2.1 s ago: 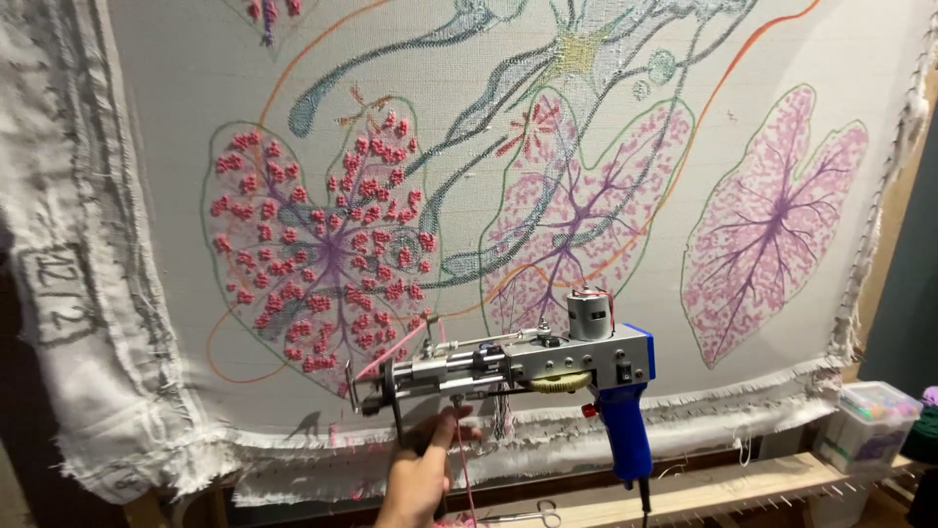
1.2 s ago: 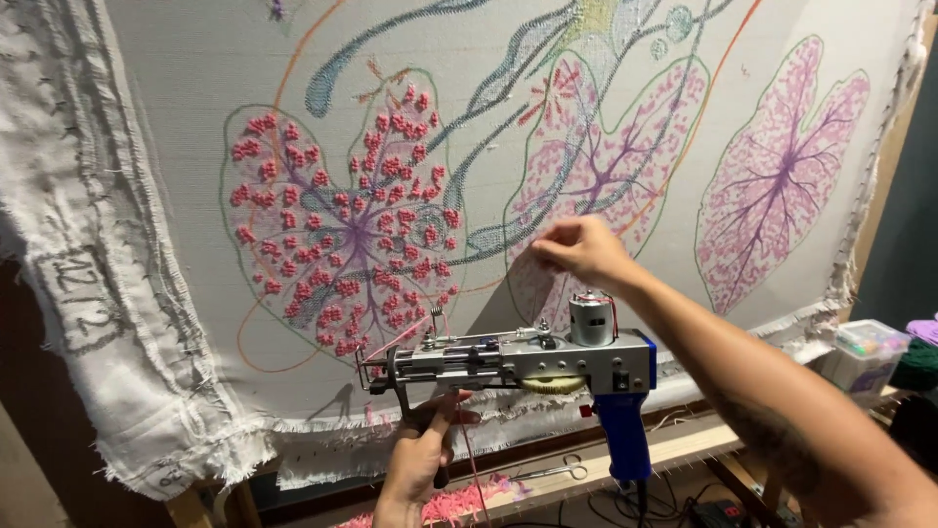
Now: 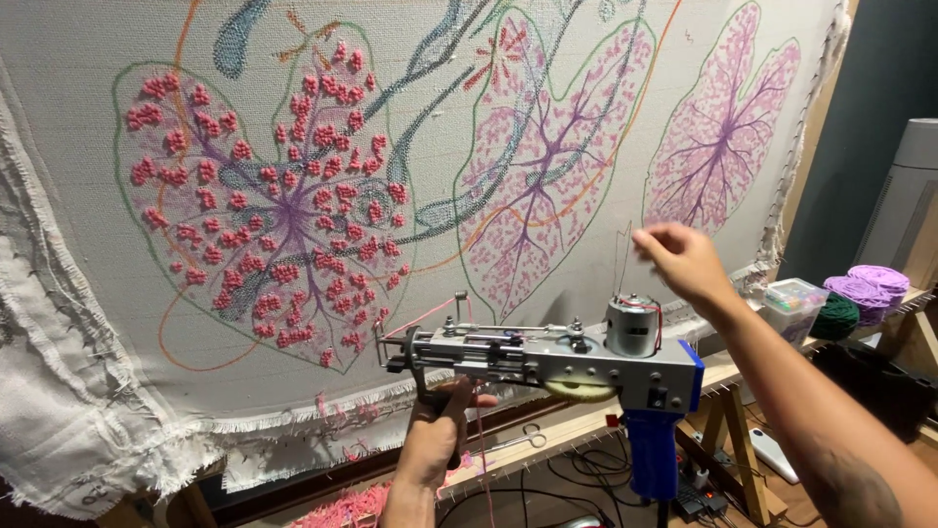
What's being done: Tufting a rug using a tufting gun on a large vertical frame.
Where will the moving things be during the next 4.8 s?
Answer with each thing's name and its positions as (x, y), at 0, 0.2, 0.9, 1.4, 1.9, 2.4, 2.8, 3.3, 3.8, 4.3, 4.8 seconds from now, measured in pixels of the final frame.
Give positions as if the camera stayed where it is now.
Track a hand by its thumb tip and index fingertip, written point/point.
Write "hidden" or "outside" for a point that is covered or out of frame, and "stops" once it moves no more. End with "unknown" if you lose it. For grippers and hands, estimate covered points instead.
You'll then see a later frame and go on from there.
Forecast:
blue and silver tufting gun: (594, 370) (613, 353) (710, 327) (721, 335) (693, 345) (664, 340) (610, 339) (600, 332) (671, 329) (722, 328) (665, 328)
left hand: (464, 384)/(477, 377) (486, 379)/(501, 371) (594, 353)/(588, 338) (587, 372)/(585, 362) (557, 378)/(541, 399) (532, 368)/(521, 386) (506, 345)/(496, 356) (490, 334)/(491, 354) (561, 365)/(568, 351) (580, 376)/(586, 380) (578, 379)/(566, 388)
right hand: (640, 240)/(637, 244) (722, 298)/(649, 314) (753, 372)/(720, 386) (767, 384)/(760, 396) (734, 396)/(730, 406) (695, 389)/(686, 403) (636, 399)/(643, 411) (620, 388)/(623, 400) (712, 403)/(707, 400) (776, 412)/(745, 393) (718, 404)/(699, 400)

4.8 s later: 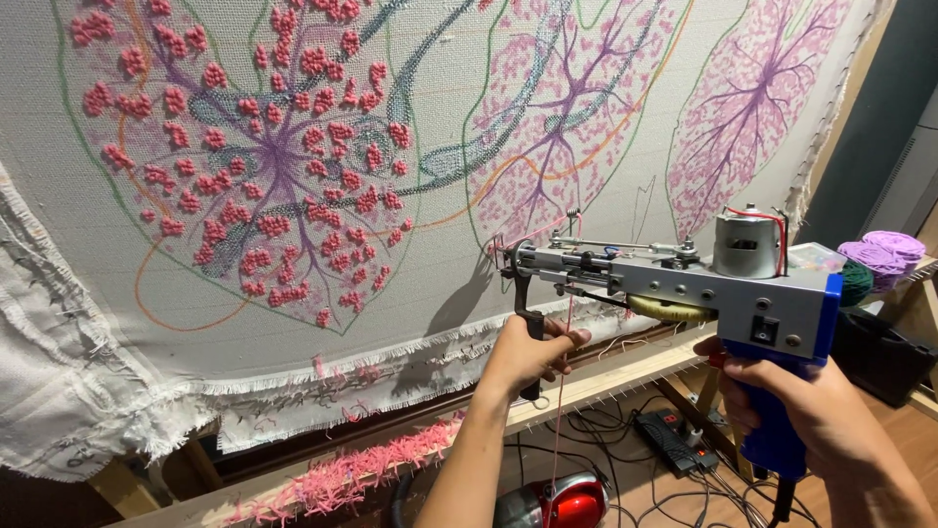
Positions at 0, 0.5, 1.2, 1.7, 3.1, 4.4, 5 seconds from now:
blue and silver tufting gun: (686, 289) (648, 282) (627, 270) (718, 276) (681, 279) (700, 271) (806, 260)
left hand: (587, 340)/(574, 349) (559, 317)/(550, 325) (538, 299)/(530, 301) (600, 308)/(612, 311) (601, 312)/(594, 327) (598, 301)/(604, 292) (644, 297)/(641, 303)
right hand: (738, 370)/(716, 364) (683, 358)/(676, 351) (651, 346)/(644, 344) (775, 359)/(760, 354) (735, 367)/(721, 354) (753, 351)/(731, 332) (860, 352)/(820, 335)

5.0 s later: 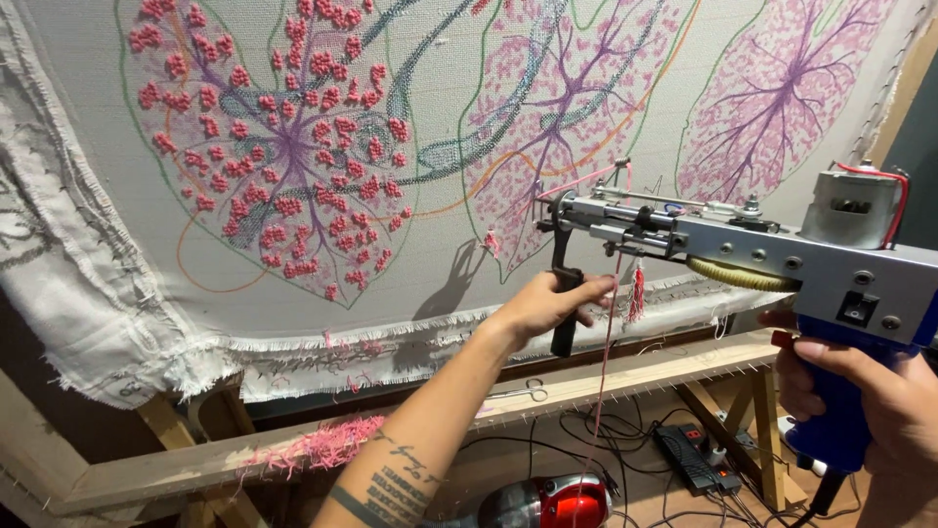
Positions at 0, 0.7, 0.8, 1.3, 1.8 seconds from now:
blue and silver tufting gun: (762, 254) (796, 254) (790, 254) (786, 256) (779, 257)
short pink yarn piece: (492, 243) (488, 244) (488, 246) (499, 246) (515, 267)
left hand: (600, 282)/(608, 291) (487, 251)/(486, 254) (495, 260)/(496, 263) (510, 248)/(493, 259) (512, 276)/(505, 283)
right hand: (809, 350)/(776, 332) (831, 362)/(794, 337) (828, 362)/(799, 341) (826, 361)/(795, 330) (821, 364)/(789, 331)

